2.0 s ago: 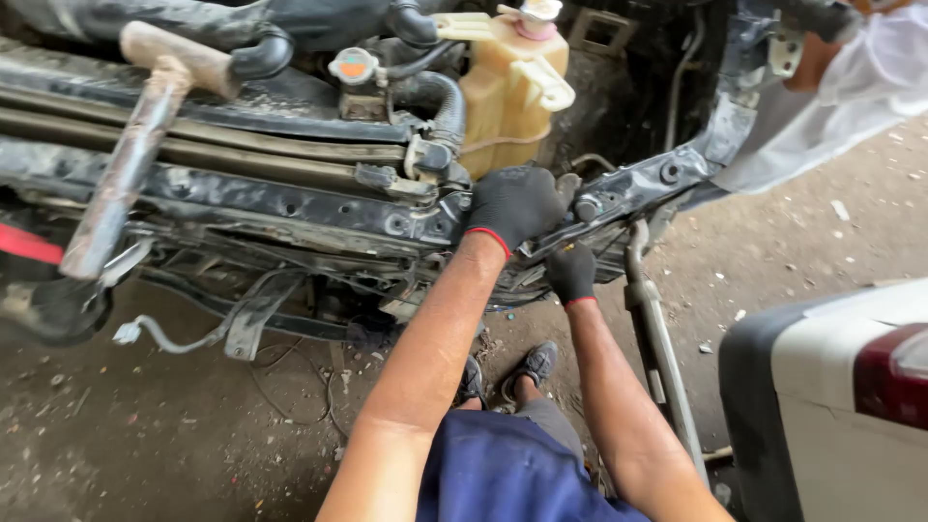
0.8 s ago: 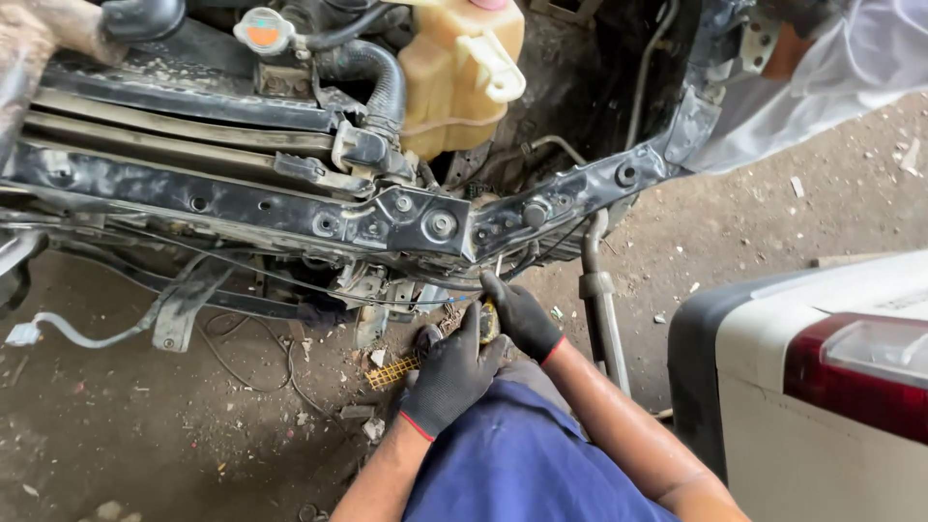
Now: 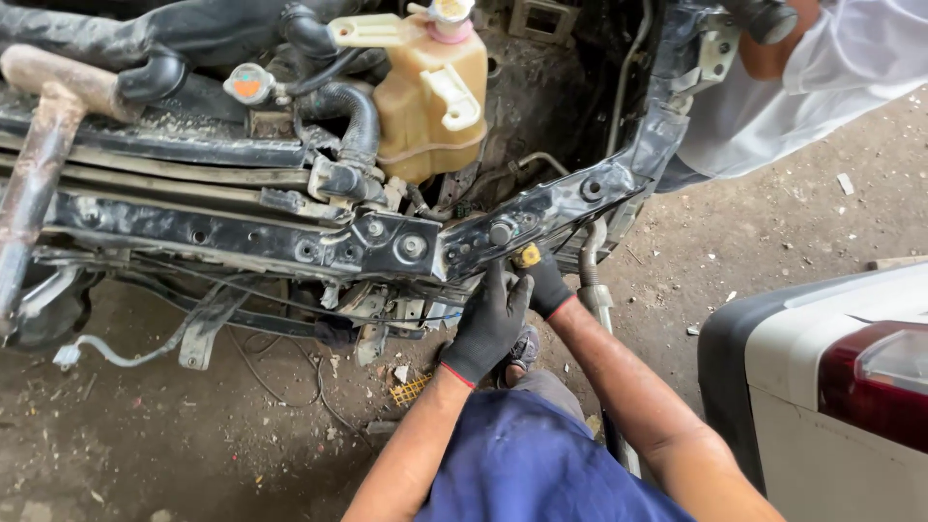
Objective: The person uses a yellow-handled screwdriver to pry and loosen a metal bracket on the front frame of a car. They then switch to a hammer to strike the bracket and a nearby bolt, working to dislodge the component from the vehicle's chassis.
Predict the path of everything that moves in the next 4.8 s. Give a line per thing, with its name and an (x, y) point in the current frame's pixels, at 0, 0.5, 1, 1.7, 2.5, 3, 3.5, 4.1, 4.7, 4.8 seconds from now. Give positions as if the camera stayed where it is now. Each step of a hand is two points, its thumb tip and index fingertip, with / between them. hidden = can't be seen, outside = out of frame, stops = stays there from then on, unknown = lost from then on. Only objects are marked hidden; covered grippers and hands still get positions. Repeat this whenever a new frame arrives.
yellow-handled screwdriver: (528, 257) (524, 211) (519, 168) (519, 173) (501, 357) (484, 309) (478, 309) (483, 291) (499, 293) (499, 284)
left hand: (529, 285)/(504, 252) (537, 252)/(531, 231) (539, 201)/(516, 174) (561, 197)/(538, 158) (500, 369)/(502, 352) (496, 325)/(499, 325) (487, 325)/(487, 330) (494, 321)/(482, 274) (509, 306)/(502, 272) (506, 300)/(501, 268)
right hand: (500, 264)/(495, 238) (497, 256)/(496, 234) (494, 238)/(494, 223) (504, 214)/(497, 210) (521, 333)/(522, 351) (484, 280)/(483, 288) (487, 285)/(489, 279) (475, 292)/(476, 259) (488, 288)/(491, 266) (486, 289)/(489, 265)

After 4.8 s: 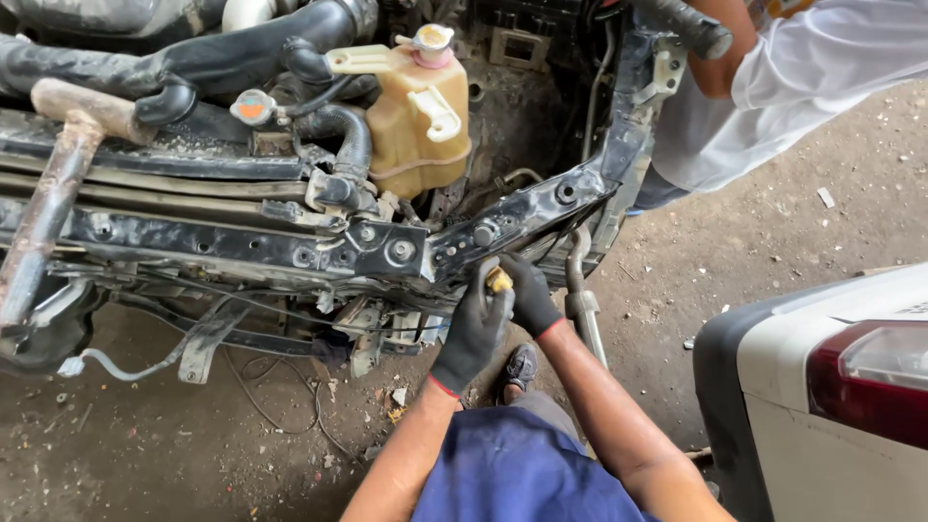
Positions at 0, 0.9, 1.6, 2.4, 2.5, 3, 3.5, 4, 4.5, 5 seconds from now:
yellow-handled screwdriver: (499, 281) hidden (499, 190) (493, 172) (489, 175) (498, 210) (465, 323) (462, 337) (461, 327) (499, 283)
left hand: (505, 291)/(499, 264) (489, 253)/(489, 242) (513, 259)/(507, 237) (500, 302)/(475, 269) (500, 303)/(478, 270) (478, 308)/(485, 306) (460, 376)/(460, 352) (476, 348)/(463, 319) (476, 341)/(468, 323) (508, 316)/(479, 270)
right hand: (487, 289)/(489, 266) (483, 265)/(479, 244) (493, 241)/(490, 224) (473, 222)/(469, 215) (470, 222)/(468, 215) (488, 230)/(490, 227) (457, 353)/(447, 352) (464, 331)/(459, 329) (472, 319)/(461, 308) (488, 286)/(484, 270)

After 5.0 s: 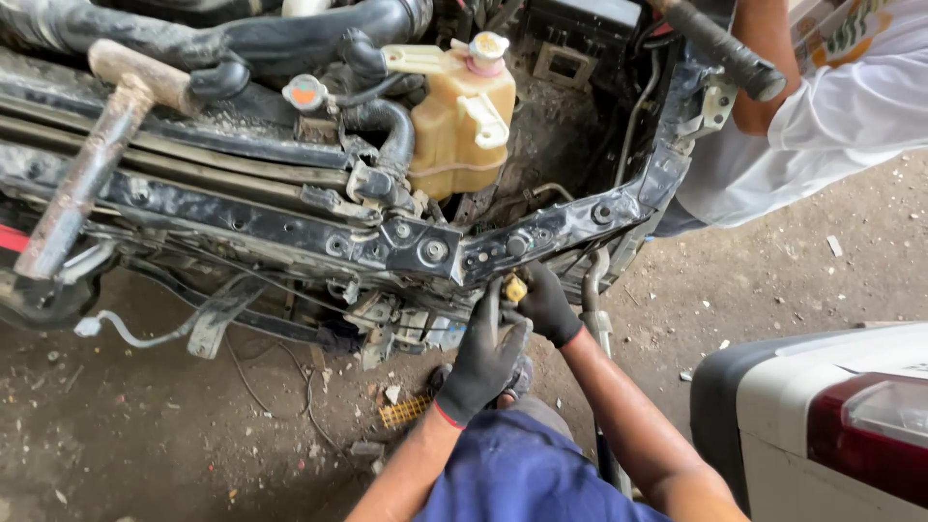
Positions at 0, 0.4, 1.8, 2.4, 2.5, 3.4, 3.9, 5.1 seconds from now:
yellow-handled screwdriver: (515, 290) (485, 315) (528, 276) (511, 317) (542, 289) (543, 289) (490, 347) (523, 298)
left hand: (524, 323)/(499, 275) (484, 322)/(482, 298) (518, 326)/(498, 287) (517, 353)/(519, 342) (499, 342)/(507, 319) (518, 319)/(517, 290) (497, 377)/(501, 382) (521, 302)/(522, 295)
right hand: (502, 293)/(500, 277) (492, 309)/(479, 287) (506, 277)/(514, 264) (498, 323)/(496, 293) (512, 288)/(513, 274) (516, 286)/(521, 275) (499, 353)/(480, 320) (524, 317)/(521, 300)

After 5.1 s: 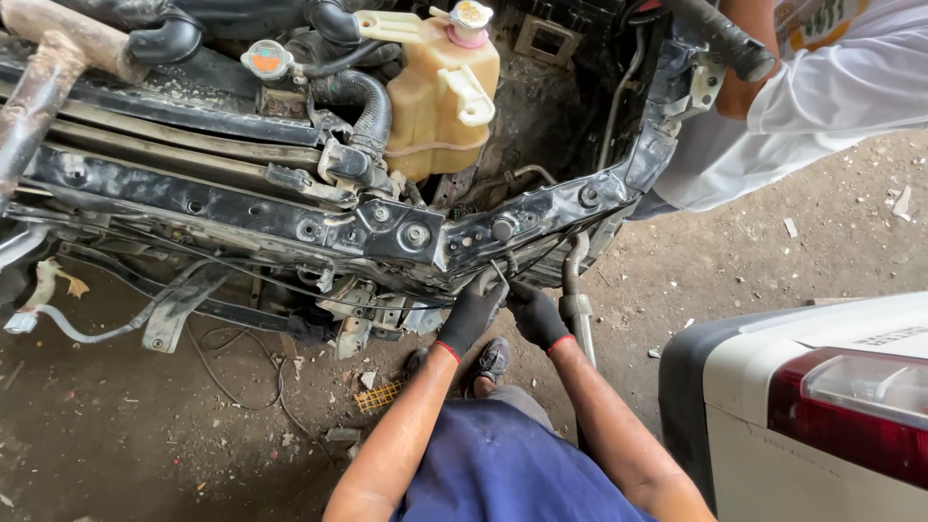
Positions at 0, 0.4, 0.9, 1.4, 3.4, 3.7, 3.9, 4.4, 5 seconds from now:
yellow-handled screwdriver: (506, 281) (508, 275) (522, 290) (525, 281) (491, 286) (495, 297) (480, 308) (521, 286) (502, 299)
right hand: (507, 301)/(504, 284) (516, 287)/(515, 269) (524, 300)/(536, 279) (524, 286)/(529, 280) (474, 300)/(479, 304) (477, 309)/(484, 314) (466, 328)/(472, 314) (516, 303)/(520, 286) (466, 332)/(463, 327)

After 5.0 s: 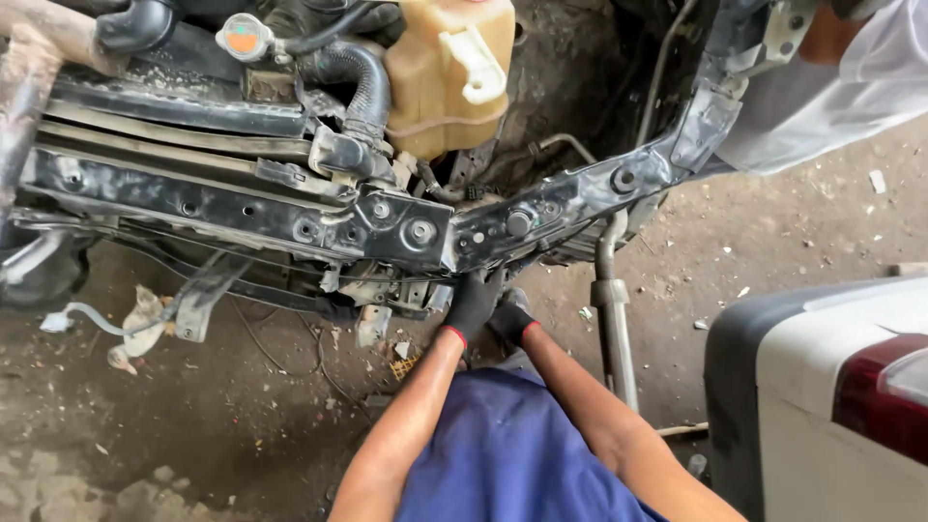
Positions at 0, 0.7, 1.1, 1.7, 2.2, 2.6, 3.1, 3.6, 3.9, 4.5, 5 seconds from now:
yellow-handled screwdriver: (513, 278) (492, 291) (489, 286) (499, 273) (495, 266) (497, 289) (551, 251) (528, 186) (513, 145) (491, 179) (479, 164)
left hand: (502, 267)/(496, 249) (494, 273)/(490, 277) (487, 264)/(491, 257) (476, 274)/(509, 274) (484, 286)/(487, 261) (494, 310)/(505, 309) (518, 318)/(529, 300) (512, 283)/(500, 261) (522, 263)/(509, 250) (525, 256)/(513, 243) (527, 251)/(522, 231)
right hand: (484, 303)/(482, 298) (481, 320)/(486, 317) (474, 309)/(472, 321) (513, 252)/(495, 281) (505, 246)/(504, 229) (508, 282)/(495, 250) (525, 281)/(520, 255) (545, 211)/(534, 214) (515, 206)/(504, 183) (505, 224)/(494, 206) (510, 200)/(502, 184)

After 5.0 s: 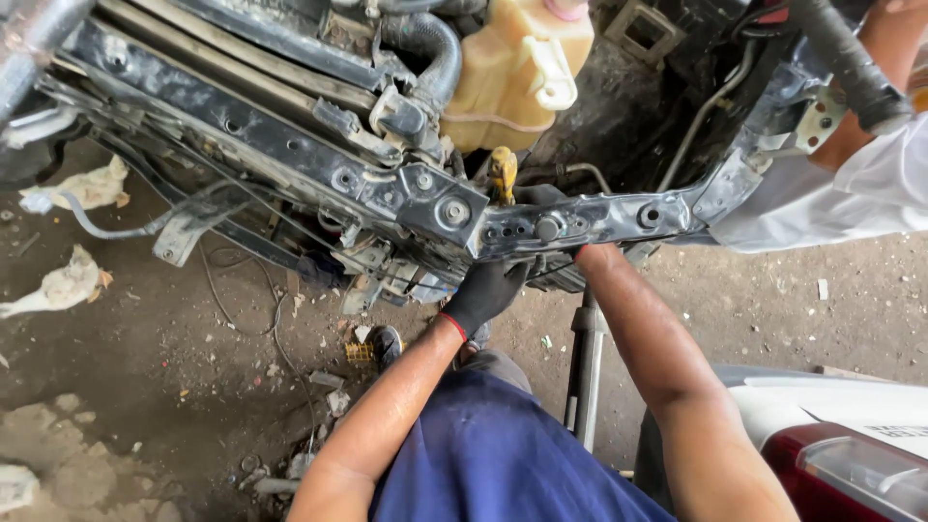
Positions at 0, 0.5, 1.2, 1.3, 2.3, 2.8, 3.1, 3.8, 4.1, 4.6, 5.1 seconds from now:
yellow-handled screwdriver: (503, 177) (524, 277) (467, 320) (468, 316) (518, 281) (547, 269) (523, 300) (543, 293) (558, 283) (562, 287) (555, 334)
left hand: (531, 266)/(531, 247) (499, 306)/(492, 274) (458, 332)/(470, 313) (459, 325)/(471, 306) (525, 302)/(526, 271) (559, 298)/(545, 273) (542, 327)/(526, 272) (570, 317)/(529, 266) (585, 310)/(554, 267) (564, 222)/(515, 230) (550, 229)/(510, 236)
right hand: (522, 218)/(517, 202) (527, 309)/(534, 309) (486, 294)/(484, 283) (488, 293)/(485, 280) (501, 277)/(509, 255) (508, 269)/(509, 253) (508, 275)/(512, 256) (515, 301)/(519, 264) (510, 288)/(517, 265) (541, 306)/(537, 295) (540, 343)/(541, 331)

